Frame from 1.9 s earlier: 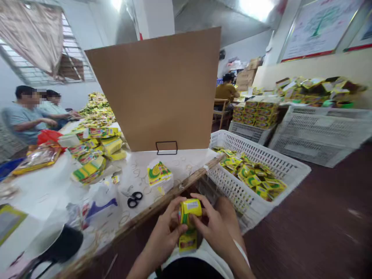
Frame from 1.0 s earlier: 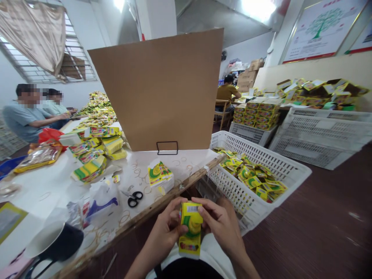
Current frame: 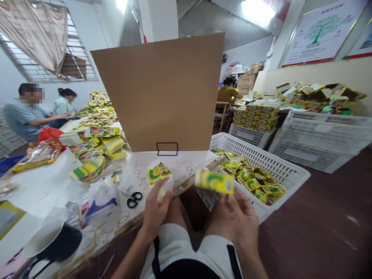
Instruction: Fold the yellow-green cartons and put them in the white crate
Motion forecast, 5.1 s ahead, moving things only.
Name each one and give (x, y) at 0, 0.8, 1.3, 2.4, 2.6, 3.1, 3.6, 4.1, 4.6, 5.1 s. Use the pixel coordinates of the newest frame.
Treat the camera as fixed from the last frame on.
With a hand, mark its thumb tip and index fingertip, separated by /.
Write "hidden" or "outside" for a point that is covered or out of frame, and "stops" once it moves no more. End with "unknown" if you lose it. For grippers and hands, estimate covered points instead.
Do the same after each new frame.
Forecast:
yellow-green carton: hidden (159, 171) (193, 202) (187, 208) (188, 218) (191, 227) (190, 226) (190, 226) (186, 234) (253, 169)
left hand: (171, 189)/(170, 178) (156, 182)/(160, 181) (187, 229)/(193, 215) (185, 209)/(177, 188) (187, 219)/(183, 195) (191, 230)/(185, 196) (191, 225)/(191, 203) (190, 223)/(188, 201) (190, 208)/(193, 209) (154, 180)/(147, 173)
right hand: (229, 195)/(233, 189) (201, 203)/(200, 200) (199, 206)/(193, 203) (193, 210)/(195, 200) (197, 212)/(195, 196) (200, 207)/(199, 193) (198, 211)/(195, 202) (196, 212)/(194, 200) (194, 212)/(199, 216) (213, 199)/(213, 198)

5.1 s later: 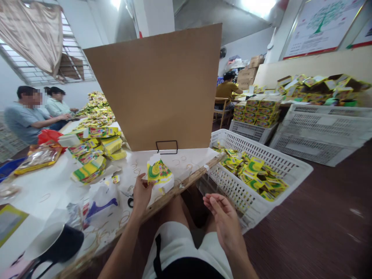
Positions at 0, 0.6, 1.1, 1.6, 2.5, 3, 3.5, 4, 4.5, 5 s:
yellow-green carton: (154, 170) (187, 185) (181, 206) (186, 201) (190, 223) (192, 224) (191, 223) (192, 228) (193, 230) (190, 226)
left hand: (154, 179)/(146, 173) (174, 195)/(172, 200) (178, 212)/(188, 197) (184, 204)/(177, 187) (190, 226)/(183, 190) (190, 224)/(192, 201) (192, 222)/(191, 199) (192, 223)/(191, 200) (192, 224)/(192, 200) (193, 220)/(193, 198)
right hand: (213, 197)/(213, 196) (200, 202)/(199, 198) (191, 210)/(192, 206) (192, 208)/(195, 207) (200, 206)/(196, 196) (195, 212)/(194, 201) (193, 213)/(193, 199) (198, 206)/(194, 201) (202, 205)/(198, 204) (198, 206)/(197, 205)

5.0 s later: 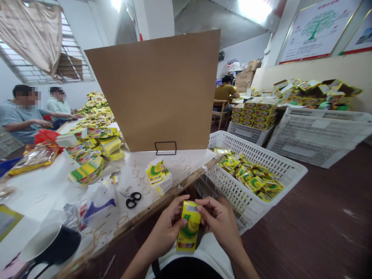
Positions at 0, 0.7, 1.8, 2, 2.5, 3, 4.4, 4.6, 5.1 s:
yellow-green carton: hidden hidden (155, 168) (152, 168) (191, 197) (183, 203) (192, 221) stops
left hand: (191, 220)/(191, 198) (187, 211)/(191, 204) (155, 177)/(149, 172) (150, 175)/(148, 170) (188, 208)/(192, 203) (184, 202)/(190, 197) (191, 224)/(183, 191) (192, 225)/(191, 203) (192, 221)/(191, 199)
right hand: (197, 206)/(196, 205) (195, 207)/(190, 200) (218, 195)/(217, 189) (216, 195)/(214, 192) (200, 204)/(202, 203) (192, 208)/(191, 210) (200, 206)/(200, 193) (202, 206)/(200, 194) (196, 210)/(194, 198)

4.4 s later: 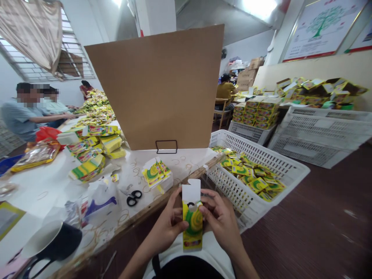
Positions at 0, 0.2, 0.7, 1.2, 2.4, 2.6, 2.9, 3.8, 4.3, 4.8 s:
yellow-green carton: (192, 220) (193, 224) (194, 222) (194, 221) (187, 225) (190, 233) (189, 231) (183, 231) (258, 153) hidden
left hand: (192, 224)/(184, 190) (193, 225)/(192, 202) (192, 220)/(192, 198) (194, 220)/(192, 197) (187, 219)/(186, 199) (188, 220)/(189, 200) (188, 210)/(191, 201) (187, 208)/(189, 206) (153, 177)/(143, 171) (149, 173)/(147, 178)
right hand: (201, 206)/(200, 193) (203, 205)/(201, 193) (197, 210)/(195, 197) (202, 204)/(196, 194) (195, 208)/(193, 203) (197, 210)/(193, 205) (195, 208)/(192, 203) (189, 210)/(190, 210) (225, 194)/(228, 190) (204, 200)/(205, 198)

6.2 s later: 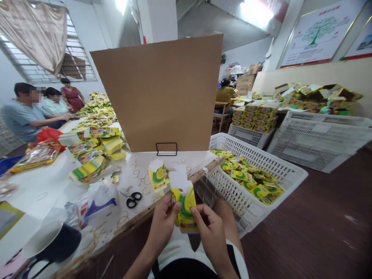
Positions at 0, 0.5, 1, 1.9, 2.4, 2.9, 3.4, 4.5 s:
yellow-green carton: (184, 203) (192, 218) (194, 228) (191, 225) (189, 234) (267, 170) hidden hidden
yellow-green carton: hidden hidden hidden hidden hidden (157, 177) (191, 196) (189, 207)
left hand: (185, 204)/(185, 196) (188, 219)/(187, 198) (193, 228)/(192, 198) (192, 219)/(191, 199) (192, 213)/(197, 210) (156, 183)/(149, 176) (188, 210)/(187, 211) (187, 210)/(179, 188)
right hand: (192, 209)/(189, 213) (197, 213)/(194, 202) (204, 206)/(201, 193) (195, 211)/(194, 198) (193, 212)/(192, 211) (218, 197)/(219, 193) (200, 203)/(200, 200) (196, 207)/(198, 191)

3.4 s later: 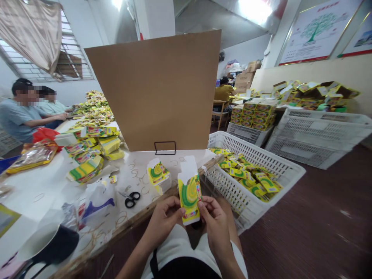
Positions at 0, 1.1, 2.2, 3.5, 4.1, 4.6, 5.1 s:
yellow-green carton: (189, 195) (187, 206) (191, 224) (239, 163) hidden hidden hidden
yellow-green carton: hidden hidden hidden (157, 171) (156, 172) (158, 176) (191, 187)
left hand: (186, 209)/(186, 210) (185, 210)/(178, 187) (191, 222)/(190, 200) (170, 187)/(165, 171) (161, 186)/(163, 180) (157, 184)/(158, 185) (182, 224)/(195, 221)
right hand: (198, 202)/(199, 199) (194, 206)/(197, 190) (197, 210)/(194, 199) (233, 195)/(244, 193) (202, 200)/(201, 199) (198, 202)/(197, 201) (199, 201)/(196, 204)

